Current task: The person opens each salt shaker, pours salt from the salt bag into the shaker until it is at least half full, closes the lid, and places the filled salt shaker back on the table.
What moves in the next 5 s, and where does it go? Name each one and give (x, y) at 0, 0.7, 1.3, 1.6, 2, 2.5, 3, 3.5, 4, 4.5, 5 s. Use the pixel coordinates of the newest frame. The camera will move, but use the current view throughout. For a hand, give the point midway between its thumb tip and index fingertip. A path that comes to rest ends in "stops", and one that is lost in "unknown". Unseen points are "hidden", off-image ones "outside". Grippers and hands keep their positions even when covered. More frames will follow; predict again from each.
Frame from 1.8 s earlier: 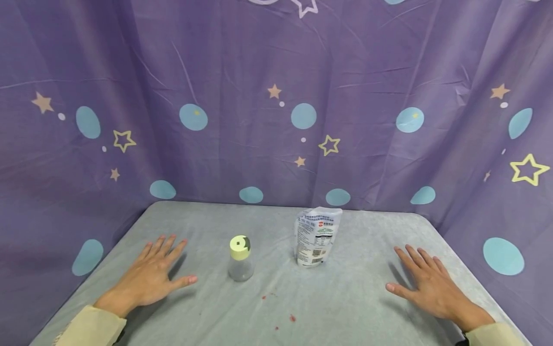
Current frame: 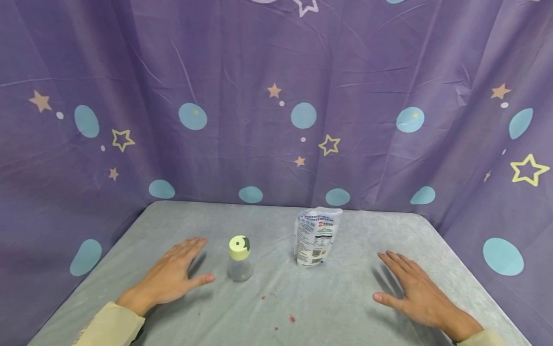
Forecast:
clear salt shaker jar: (240, 267) (240, 267) (240, 267) (240, 267) (240, 267) (240, 267) (241, 268) (240, 268) (241, 270) (243, 274) (250, 280)
pale green shaker lid: (239, 247) (239, 247) (239, 247) (239, 247) (239, 247) (239, 247) (240, 247) (240, 247) (242, 250) (245, 255) (252, 261)
left hand: (203, 257) (212, 253) (221, 252) (225, 253) (228, 254) (235, 255) (239, 258) (238, 257) (241, 261) (243, 266) (251, 271)
right hand: (370, 274) (367, 275) (365, 277) (363, 278) (360, 280) (356, 282) (353, 284) (351, 286) (348, 288) (346, 291) (343, 294)

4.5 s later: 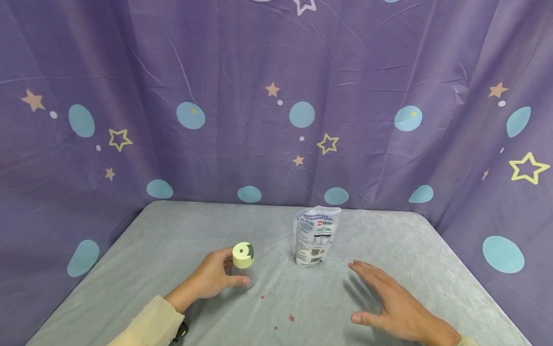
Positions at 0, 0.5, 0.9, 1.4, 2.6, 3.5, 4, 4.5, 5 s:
clear salt shaker jar: (242, 274) (249, 280) (253, 283) (256, 287) (266, 295) (274, 300) (283, 304) (287, 305) (290, 307)
pale green shaker lid: (244, 255) (251, 261) (253, 264) (258, 268) (269, 275) (277, 280) (285, 283) (289, 284) (292, 285)
left hand: (242, 266) (249, 271) (252, 275) (256, 278) (267, 288) (276, 293) (283, 297) (289, 299) (291, 299)
right hand: (345, 290) (342, 294) (339, 295) (336, 294) (332, 292) (328, 291) (324, 291) (322, 291) (320, 291)

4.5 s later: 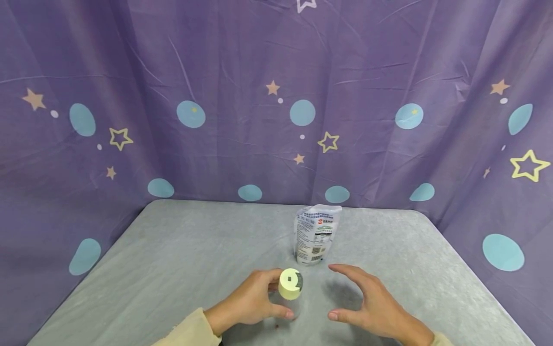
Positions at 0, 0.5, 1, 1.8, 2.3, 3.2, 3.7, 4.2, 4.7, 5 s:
pale green shaker lid: (290, 283) (293, 284) (295, 285) (298, 286) (300, 288) (303, 288) (303, 288) (305, 289) (309, 289) (310, 289)
left hand: (290, 297) (292, 298) (295, 299) (297, 301) (298, 302) (302, 305) (302, 305) (302, 307) (300, 311) (300, 312)
right hand: (323, 289) (320, 289) (316, 291) (306, 291) (299, 290) (293, 288) (292, 290) (294, 291) (298, 290) (300, 292)

